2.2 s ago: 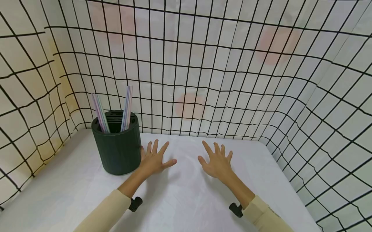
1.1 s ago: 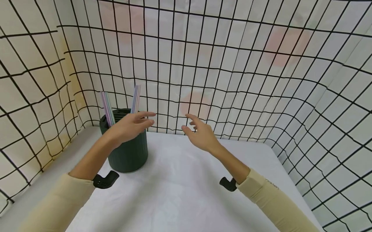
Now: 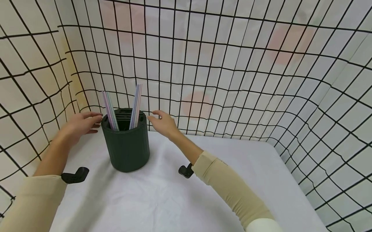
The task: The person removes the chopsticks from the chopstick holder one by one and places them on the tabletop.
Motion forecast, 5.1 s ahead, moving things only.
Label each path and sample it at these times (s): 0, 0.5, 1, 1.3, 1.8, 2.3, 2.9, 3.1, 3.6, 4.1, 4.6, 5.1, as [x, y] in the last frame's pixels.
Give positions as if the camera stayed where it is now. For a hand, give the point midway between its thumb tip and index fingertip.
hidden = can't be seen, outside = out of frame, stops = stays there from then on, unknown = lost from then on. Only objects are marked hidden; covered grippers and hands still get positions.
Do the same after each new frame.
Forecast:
dark green chopstick holder: [127, 143] [127, 143] [127, 142] [127, 142] [127, 142] [132, 144] [157, 148] [166, 148] [184, 150] [189, 150] stops
pink chopstick: [138, 106] [138, 106] [139, 106] [139, 106] [139, 107] [145, 109] [173, 114] [184, 116] [204, 118] [210, 118] stops
left hand: [104, 115] [111, 116] [113, 116] [112, 116] [112, 116] [117, 118] [143, 122] [153, 123] [172, 124] [178, 125] stops
right hand: [153, 114] [148, 116] [147, 116] [147, 116] [147, 117] [151, 118] [177, 123] [187, 124] [205, 127] [210, 128] stops

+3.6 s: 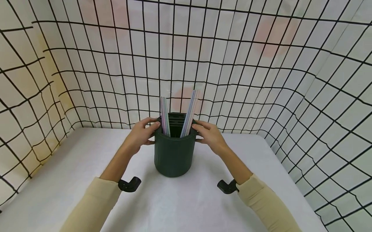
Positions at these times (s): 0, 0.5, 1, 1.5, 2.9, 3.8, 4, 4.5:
pink chopstick: [192, 113] [198, 114] [200, 113] [199, 113] [199, 113] [203, 102] [212, 94] [232, 102]
right hand: [195, 123] [201, 124] [201, 124] [201, 124] [199, 120] [207, 102] [214, 93] [235, 96]

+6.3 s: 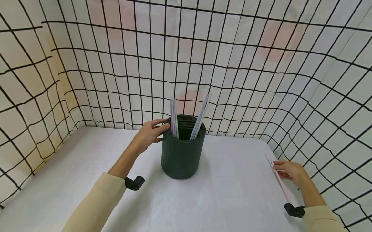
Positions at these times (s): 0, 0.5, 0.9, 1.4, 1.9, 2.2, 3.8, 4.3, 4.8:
pale green chopstick: [202, 116] [202, 116] [202, 116] [202, 116] [202, 116] [202, 116] [225, 96] [247, 107] [269, 138]
right hand: [275, 165] [275, 168] [276, 166] [248, 135] [215, 120] [205, 120] [228, 92] [249, 100] [269, 126]

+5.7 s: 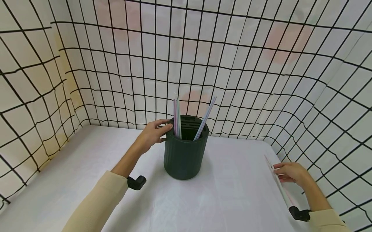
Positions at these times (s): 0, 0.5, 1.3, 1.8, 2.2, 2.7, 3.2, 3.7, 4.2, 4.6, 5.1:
pale green chopstick: [278, 182] [276, 180] [275, 180] [270, 176] stops
lavender chopstick: [206, 118] [206, 118] [206, 118] [206, 118] [206, 118] [206, 118] [206, 118] [207, 118] [207, 116] [213, 111] [239, 92]
right hand: [276, 169] [274, 171] [273, 172] [275, 171] [267, 153] [233, 127] [210, 121] [207, 124] [208, 121] [215, 111] [241, 91]

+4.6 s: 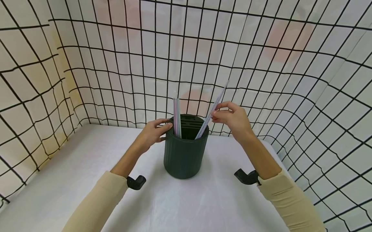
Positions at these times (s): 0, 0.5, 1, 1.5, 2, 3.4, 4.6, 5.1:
lavender chopstick: [213, 110] [240, 90] [260, 118] [272, 147] [272, 171] [270, 179] stops
right hand: [216, 110] [242, 90] [262, 108] [271, 137] [270, 159] [267, 170] [261, 154] [229, 126]

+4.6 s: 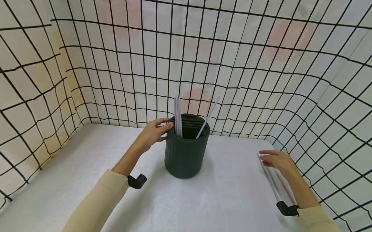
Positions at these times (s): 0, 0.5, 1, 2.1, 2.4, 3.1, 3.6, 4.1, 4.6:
light blue chopstick: [208, 117] [208, 117] [208, 117] [211, 115] [222, 108] [263, 108] [269, 135] [269, 167] [266, 174]
right hand: [262, 154] [230, 126] [210, 119] [212, 118] [227, 105] [267, 104] [270, 126] [268, 150] [265, 164]

